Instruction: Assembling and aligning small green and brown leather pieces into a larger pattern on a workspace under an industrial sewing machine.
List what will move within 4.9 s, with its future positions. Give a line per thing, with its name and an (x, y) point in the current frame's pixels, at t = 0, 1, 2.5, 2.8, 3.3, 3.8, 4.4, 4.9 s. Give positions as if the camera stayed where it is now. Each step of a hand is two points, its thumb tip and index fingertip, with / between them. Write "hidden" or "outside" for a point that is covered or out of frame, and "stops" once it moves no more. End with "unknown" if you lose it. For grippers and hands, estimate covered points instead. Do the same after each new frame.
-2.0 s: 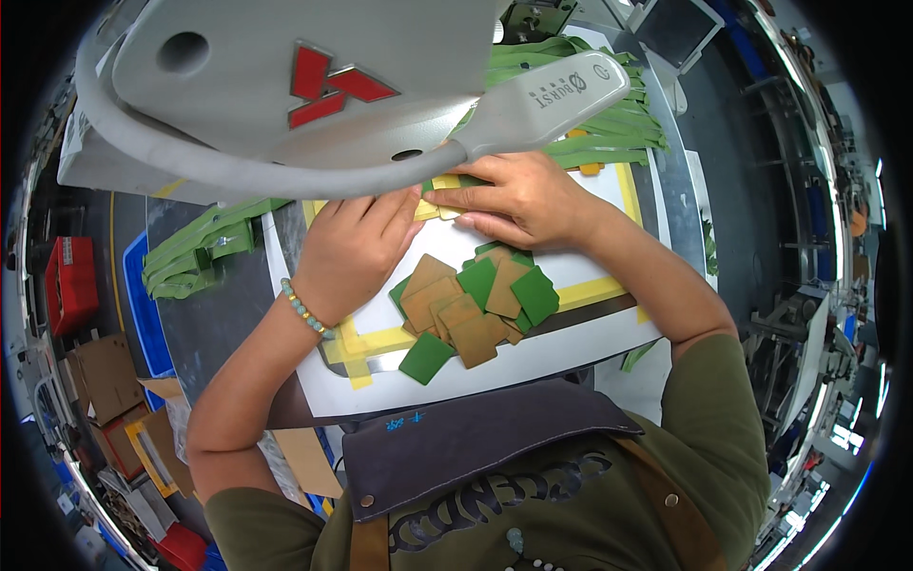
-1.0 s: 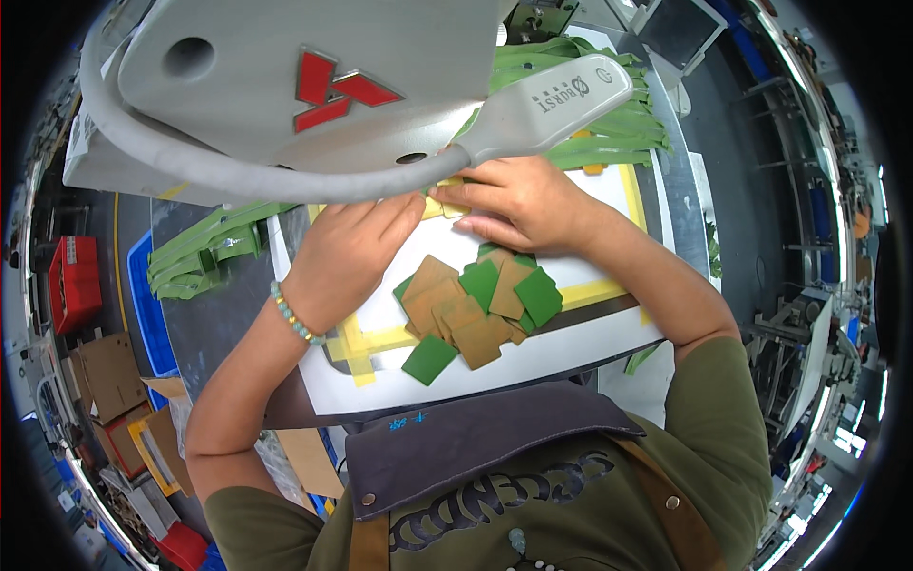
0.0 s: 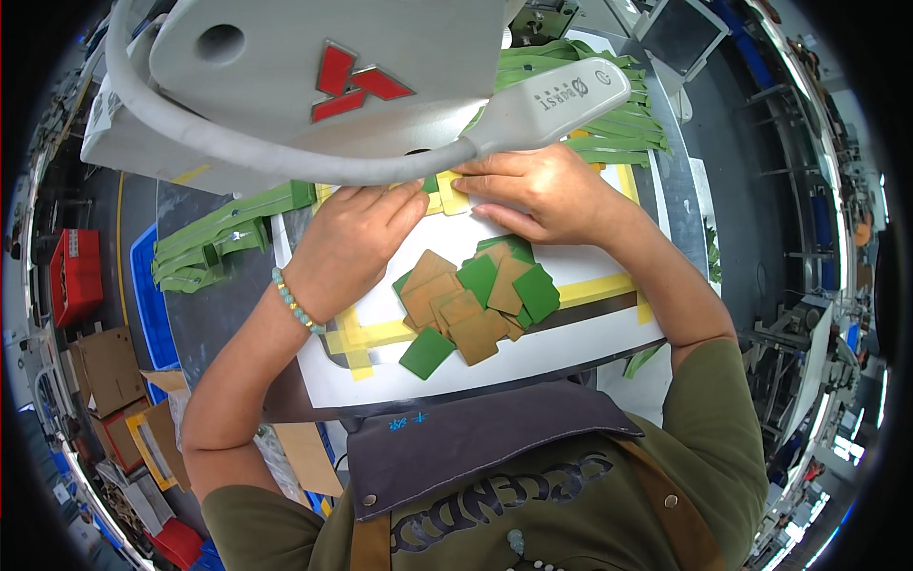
green zipper strip: (599, 156) (610, 153) (381, 340) (237, 220) (246, 221) (261, 240) stops
left hand: (388, 225)/(412, 201) (388, 215)/(407, 187) (359, 246)/(396, 223) (195, 214)/(251, 202) (188, 220)/(165, 209) (401, 247)/(411, 211) (394, 244)/(389, 233) (405, 248)/(412, 226)
right hand: (484, 214)/(472, 191) (485, 201)/(466, 178) (497, 452)/(472, 415) outside (749, 527)/(724, 553) (745, 527)/(720, 550) (749, 521)/(723, 545) (492, 249)/(472, 244)

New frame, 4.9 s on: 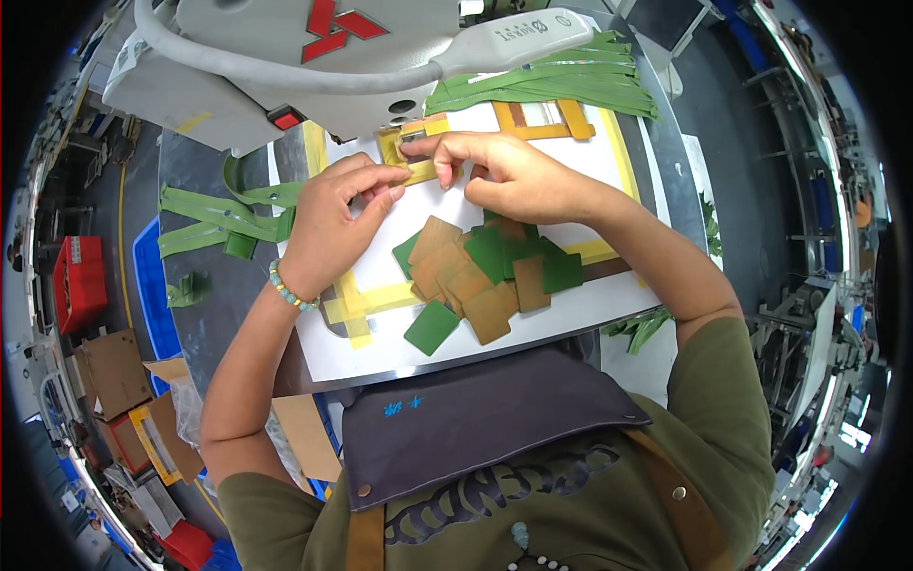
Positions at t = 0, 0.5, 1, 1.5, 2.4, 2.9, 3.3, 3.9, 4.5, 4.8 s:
green zipper strip: (250, 193) (227, 186) (257, 184) (268, 181) stops
green and brown leather piece: (562, 273) (562, 273) (542, 265) (494, 251) (468, 224) (379, 190) (387, 160) (407, 141) (419, 140) (420, 142)
green leather piece: (431, 328) (431, 328) (431, 328) (416, 337) (413, 297) stops
brown leather piece: (532, 283) (532, 283) (532, 283) (461, 282) (519, 261) stops
pile of green and brown leather pieces: (471, 273) (471, 273) (471, 273) (451, 275) (451, 261) stops
left hand: (394, 197)/(401, 176) (334, 190)/(334, 163) (221, 195)/(217, 186) (436, 357)/(441, 266) (426, 240)/(451, 213) (360, 231)/(378, 204) (371, 204)/(393, 172) (390, 182)/(405, 157) (398, 179)/(406, 165) (399, 181)/(406, 168)
right hand: (478, 191)/(458, 185) (533, 162)/(514, 156) (549, 282)/(543, 238) (511, 269)/(500, 234) (464, 195)/(453, 222) (463, 181)/(476, 170) (442, 182)/(427, 160) (460, 165)/(447, 152) (456, 177)/(435, 154) (449, 180)/(430, 152)

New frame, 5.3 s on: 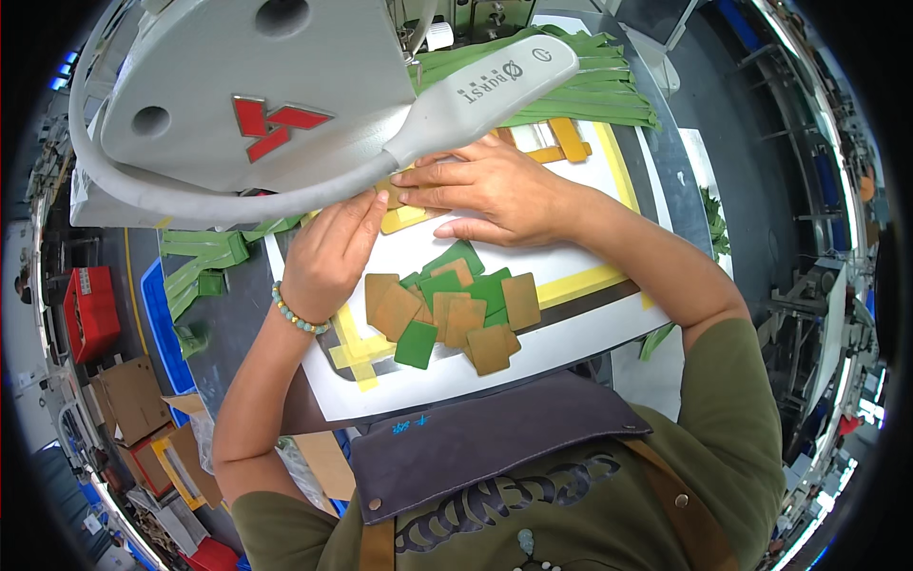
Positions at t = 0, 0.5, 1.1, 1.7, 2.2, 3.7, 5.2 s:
green zipper strip: hidden hidden hidden hidden (548, 44) (487, 157) (483, 163)
yellow hinged sewing template: (408, 200) (406, 196) (415, 188) (414, 186) (408, 189) (418, 184) (416, 185)
left hand: (367, 225)/(381, 193) (375, 221)/(387, 194) (369, 227)/(388, 201) (373, 222)/(384, 204) (365, 230)/(379, 208) (401, 233)/(399, 190) (399, 233)/(397, 198)
right hand: (439, 236)/(411, 197) (432, 214)/(418, 182) (519, 89)/(518, 83) (481, 138)/(480, 126) (593, 41)/(580, 41) (570, 128)/(559, 111) (480, 174)/(470, 165)

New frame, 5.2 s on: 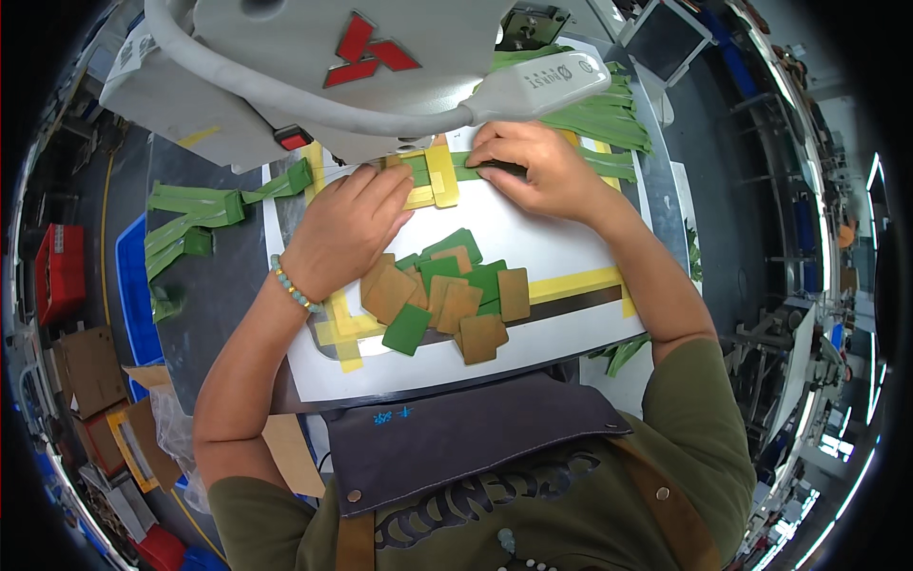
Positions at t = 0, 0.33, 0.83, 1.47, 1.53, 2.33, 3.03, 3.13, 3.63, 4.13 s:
green zipper strip: (492, 163) (491, 162) (538, 158) (539, 158) (539, 158) (548, 159) (550, 158) (551, 158) (552, 155) (573, 151)
yellow hinged sewing template: (425, 174) (423, 175) (410, 184) (409, 187) (413, 186) (425, 185) (421, 185) (421, 185) (428, 181) (431, 179)
left hand: (401, 218)/(406, 184) (401, 219)/(407, 185) (377, 212)/(380, 182) (389, 237)/(398, 182) (392, 240)/(404, 183) (398, 220)/(416, 183) (399, 221)/(407, 185) (396, 225)/(405, 186) (385, 216)/(408, 185) (387, 217)/(404, 191)
right hand: (487, 173)/(479, 163) (473, 181)/(460, 167) (442, 232)/(417, 182) (438, 240)/(420, 187) (437, 240)/(420, 188) (449, 205)/(435, 189) (443, 211)/(428, 187) (442, 212)/(429, 187) (441, 211)/(435, 186) (469, 198)/(458, 181)

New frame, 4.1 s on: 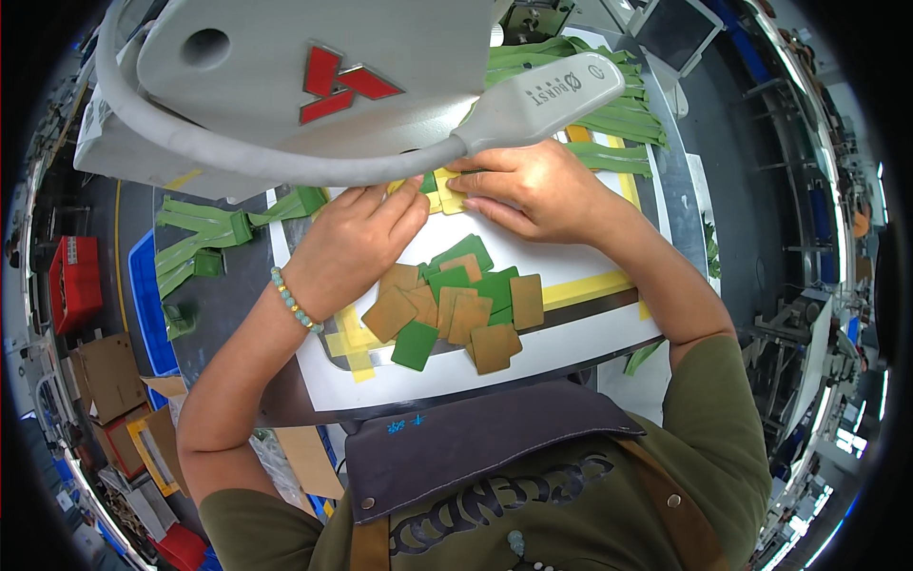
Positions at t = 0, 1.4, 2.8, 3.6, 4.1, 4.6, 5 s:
green zipper strip: (582, 156) (599, 140) (341, 335) (325, 308) (277, 314) (199, 237) (197, 250)
green and brown leather piece: hidden hidden hidden (415, 213) (375, 208) (245, 196) (258, 216)
pile of green and brown leather pieces: (455, 300) (455, 300) (455, 300) (455, 300) (455, 300) (455, 300) (451, 319)
left hand: (394, 230)/(410, 203) (380, 204)/(400, 181) (402, 249)/(422, 208) (349, 256)/(399, 216) (262, 242)/(350, 210) (129, 226)/(149, 207) (105, 250)/(107, 263)
right hand: (476, 209)/(465, 192) (481, 194)/(466, 171) (464, 435)/(442, 411) (455, 219)/(464, 196) (440, 231)/(456, 210) (532, 229)/(523, 197) (526, 406)/(466, 365)

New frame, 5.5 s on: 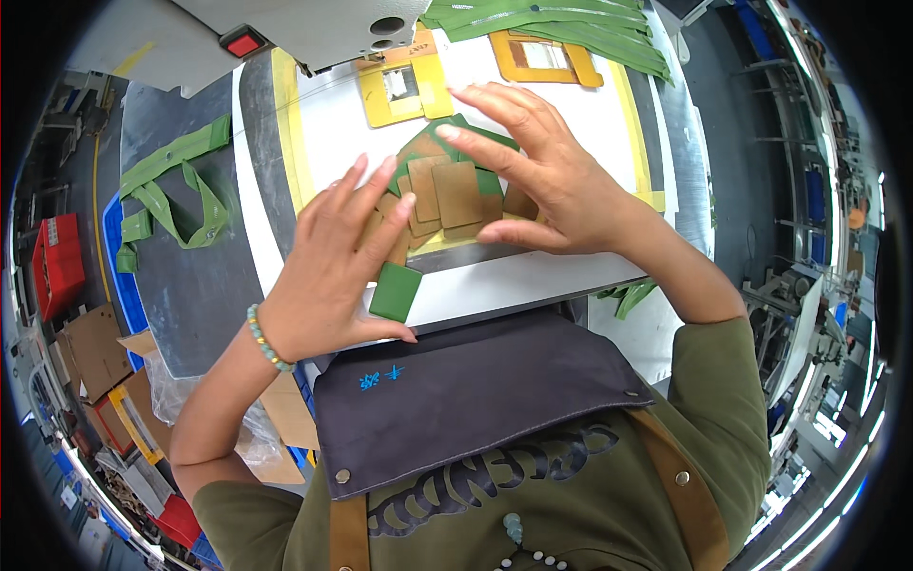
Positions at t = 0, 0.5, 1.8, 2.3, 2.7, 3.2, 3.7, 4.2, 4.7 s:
green and brown leather piece: hidden hidden (420, 190) (355, 136) (370, 88) (386, 80) (396, 78) (402, 80) (392, 76)
green leather piece: (395, 291) (408, 227) (406, 248) stops
left hand: (416, 339)/(413, 196) (425, 273)/(425, 128) (373, 226)/(403, 203) (324, 183)/(340, 146) (350, 134)/(373, 104) (359, 123)/(382, 96) (373, 112)/(385, 97) (374, 119)/(385, 104) (367, 116)/(391, 82)
right hand: (480, 238)/(443, 145) (469, 249)/(430, 147) (441, 153)/(430, 157) (448, 65)/(426, 49) (436, 112)/(417, 93) (452, 94)/(444, 86) (440, 116)/(424, 94) (436, 122)/(413, 89) (428, 130)/(408, 90)

